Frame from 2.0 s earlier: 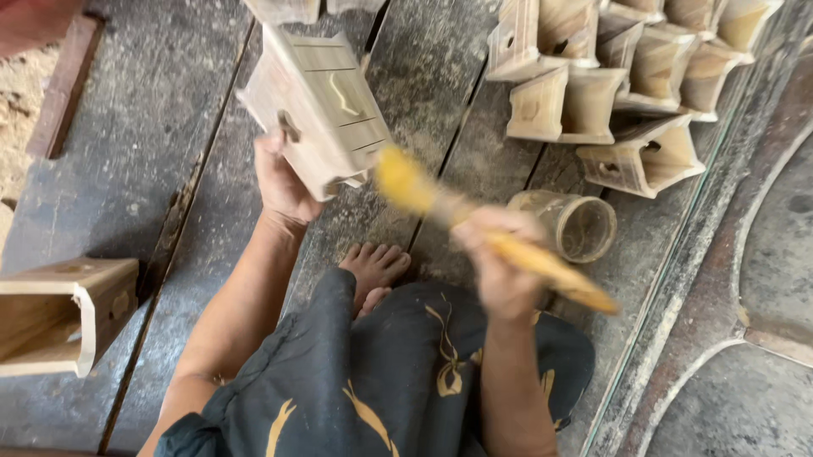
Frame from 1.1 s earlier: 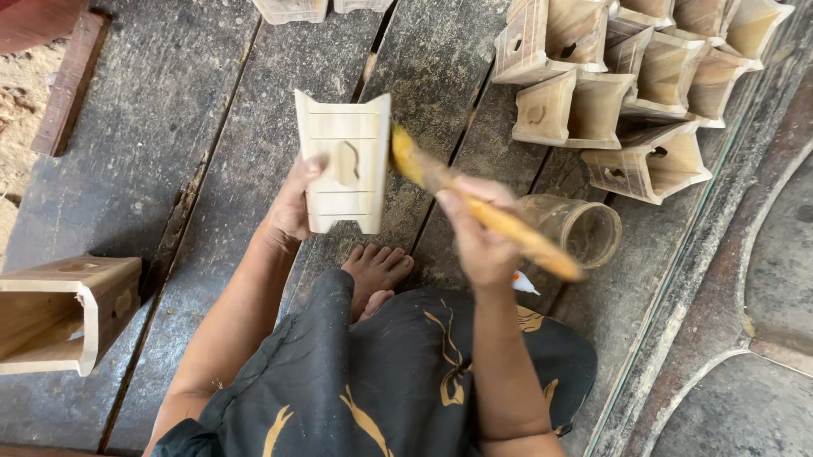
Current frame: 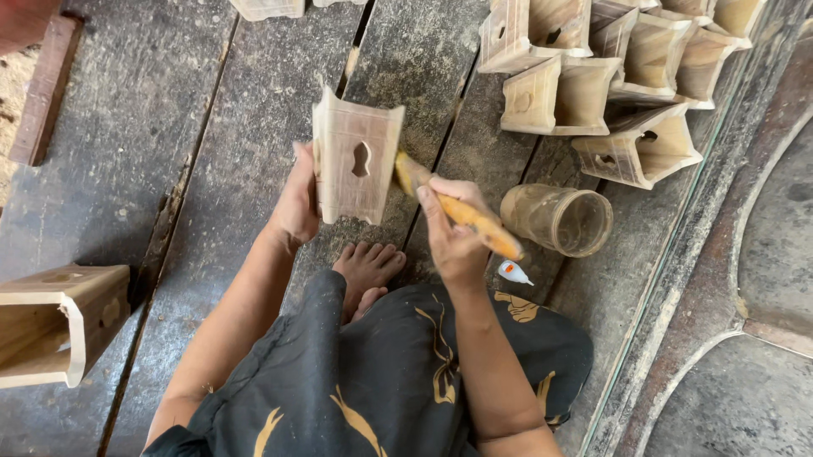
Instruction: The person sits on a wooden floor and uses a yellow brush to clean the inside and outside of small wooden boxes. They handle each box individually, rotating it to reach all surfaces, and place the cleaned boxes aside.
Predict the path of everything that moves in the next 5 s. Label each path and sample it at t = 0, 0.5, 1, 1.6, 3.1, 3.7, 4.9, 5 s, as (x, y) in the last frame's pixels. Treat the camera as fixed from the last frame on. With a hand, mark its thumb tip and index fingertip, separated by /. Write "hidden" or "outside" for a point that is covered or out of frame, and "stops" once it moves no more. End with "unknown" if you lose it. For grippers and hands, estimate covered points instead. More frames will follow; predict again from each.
yellow paintbrush: (451, 206) (466, 162) (496, 165) (500, 181) (449, 237) (791, 118) (689, 183) (654, 192)
small pale wooden box: (356, 159) (353, 157) (345, 158) (317, 143) (368, 225) (787, 28) (737, 80) (737, 80)
small wooden box with darker side: (338, 3) (338, 3) (338, 3) (338, 3) (338, 3) (338, 3) outside outside
left hand: (303, 147)/(342, 140) (366, 208)/(333, 127) (348, 198)/(325, 127) (268, 172)/(309, 127) (351, 228)/(376, 187) (280, 180)/(284, 155) (343, 6)/outside (342, 1)/outside
right hand: (423, 196)/(425, 195) (444, 173)/(459, 168) (471, 167)/(485, 162) (476, 178)/(487, 179) (411, 238)/(438, 246) outside (773, 182)/(663, 168) (714, 193)/(629, 179)

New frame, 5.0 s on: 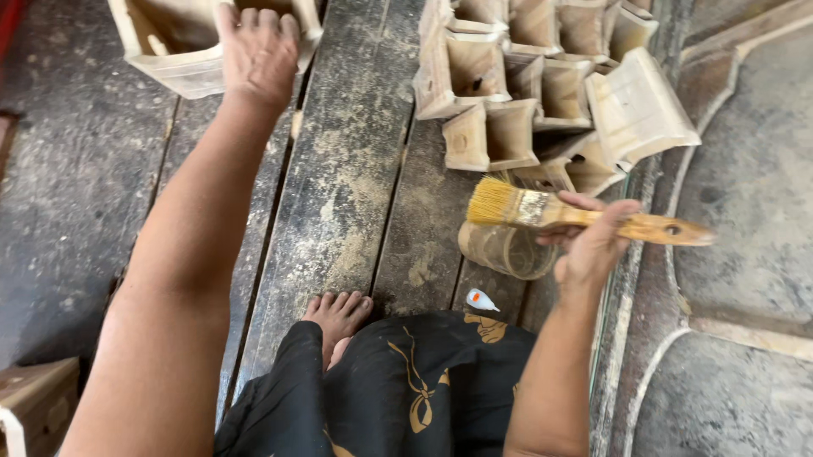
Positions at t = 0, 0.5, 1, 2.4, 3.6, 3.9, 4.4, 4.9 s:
yellow paintbrush: (584, 217) (601, 227) (434, 217) (345, 272) (353, 239) (366, 253) (398, 241) (384, 245)
small wooden box with darker side: (282, 28) (342, 70) (252, 242) (240, 212) (275, 206) (280, 206) (278, 220) (285, 217)
left hand: (281, 73)/(281, 43) (330, 90)/(300, 114) (219, 203)/(263, 203) (209, 196)/(253, 185) (314, 260)/(311, 231) (310, 247)/(312, 231) (290, 215)/(301, 218) (284, 218)/(292, 210)
right hand: (632, 214)/(562, 207) (658, 236)/(603, 215) (440, 215)/(439, 193) (330, 272)/(332, 258) (343, 246)/(343, 223) (347, 253)/(347, 233) (389, 245)/(390, 227) (374, 247)/(369, 235)

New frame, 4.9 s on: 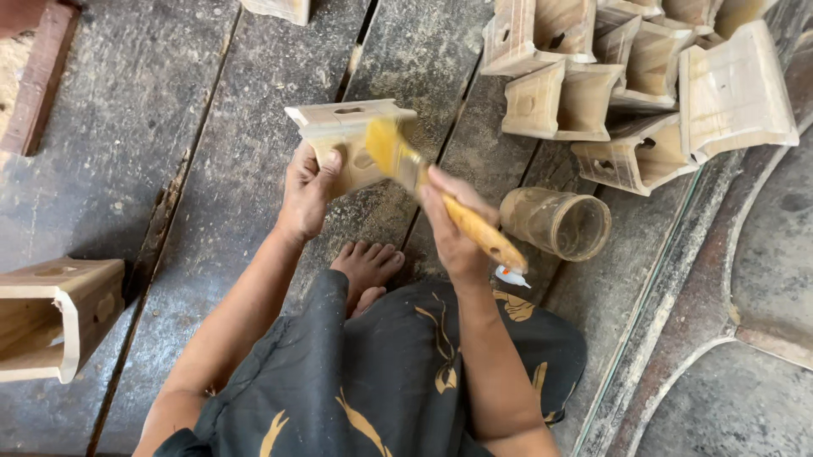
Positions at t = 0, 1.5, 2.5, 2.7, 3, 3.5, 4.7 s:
yellow paintbrush: (438, 194) (420, 195) (456, 173) (412, 203) (474, 161) (447, 178) (437, 208)
small wooden box with darker side: (352, 143) (323, 133) (314, 134) (300, 128) (342, 156) (351, 164) (362, 158)
left hand: (333, 154)/(342, 148) (316, 164)/(322, 154) (312, 179)/(322, 179) (294, 173)/(310, 160) (342, 182)/(332, 152) (352, 207)/(349, 162) (331, 158)/(332, 156)
right hand: (427, 195)/(425, 181) (403, 190)/(429, 176) (463, 169)/(465, 168) (404, 196)/(401, 192) (466, 160)/(480, 144) (421, 182)/(433, 170) (426, 205)/(437, 195)

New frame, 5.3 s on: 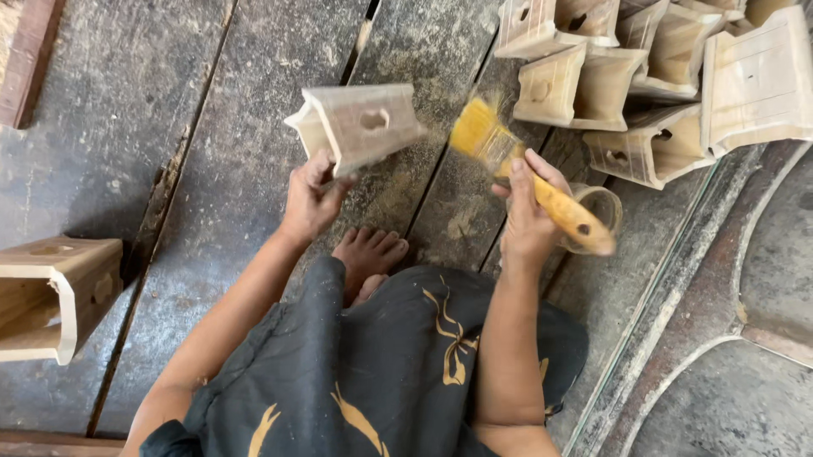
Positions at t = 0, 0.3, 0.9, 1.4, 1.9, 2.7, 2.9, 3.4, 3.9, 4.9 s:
yellow paintbrush: (527, 175) (462, 156) (472, 193) (442, 221) (427, 240) (483, 200) (479, 218) (490, 176) (514, 166) (494, 198)
small wooden box with darker side: (360, 127) (354, 148) (355, 121) (356, 112) (355, 109) (359, 104) (356, 133) (370, 152) (372, 152) (369, 142)
left hand: (362, 183)/(355, 171) (318, 147)/(337, 138) (330, 127)/(345, 127) (310, 114)/(338, 116) (278, 105)/(322, 89) (381, 165)/(379, 152) (372, 187)/(372, 181) (367, 199)/(358, 198) (359, 195)/(351, 200) (353, 186)/(344, 190)
right hand: (520, 167)/(532, 160) (453, 155)/(459, 140) (446, 197)/(452, 185) (414, 217)/(419, 205) (403, 236)/(407, 222) (468, 201)/(480, 182) (452, 214)/(459, 200) (483, 174)/(491, 156) (501, 156)/(510, 141) (472, 195)/(471, 190)

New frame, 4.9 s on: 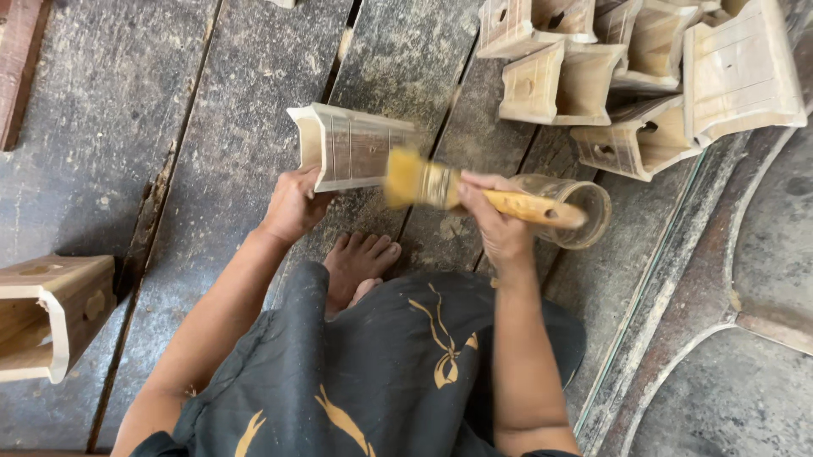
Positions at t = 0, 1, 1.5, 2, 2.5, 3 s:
yellow paintbrush: (480, 198) (505, 193) (500, 202) (471, 205) (459, 201) (419, 202)
small wooden box with darker side: (356, 149) (356, 137) (359, 124) (349, 137) (335, 125) (336, 122)
left hand: (342, 193)/(333, 198) (372, 171)/(368, 186) (341, 120)/(351, 133) (304, 126)/(332, 131) (293, 108)/(315, 108) (321, 131)/(320, 127)
right hand: (458, 196)/(457, 192) (507, 188)/(511, 175) (488, 197)/(499, 182) (459, 206)/(470, 196) (452, 197)/(456, 183) (412, 192)/(419, 186)

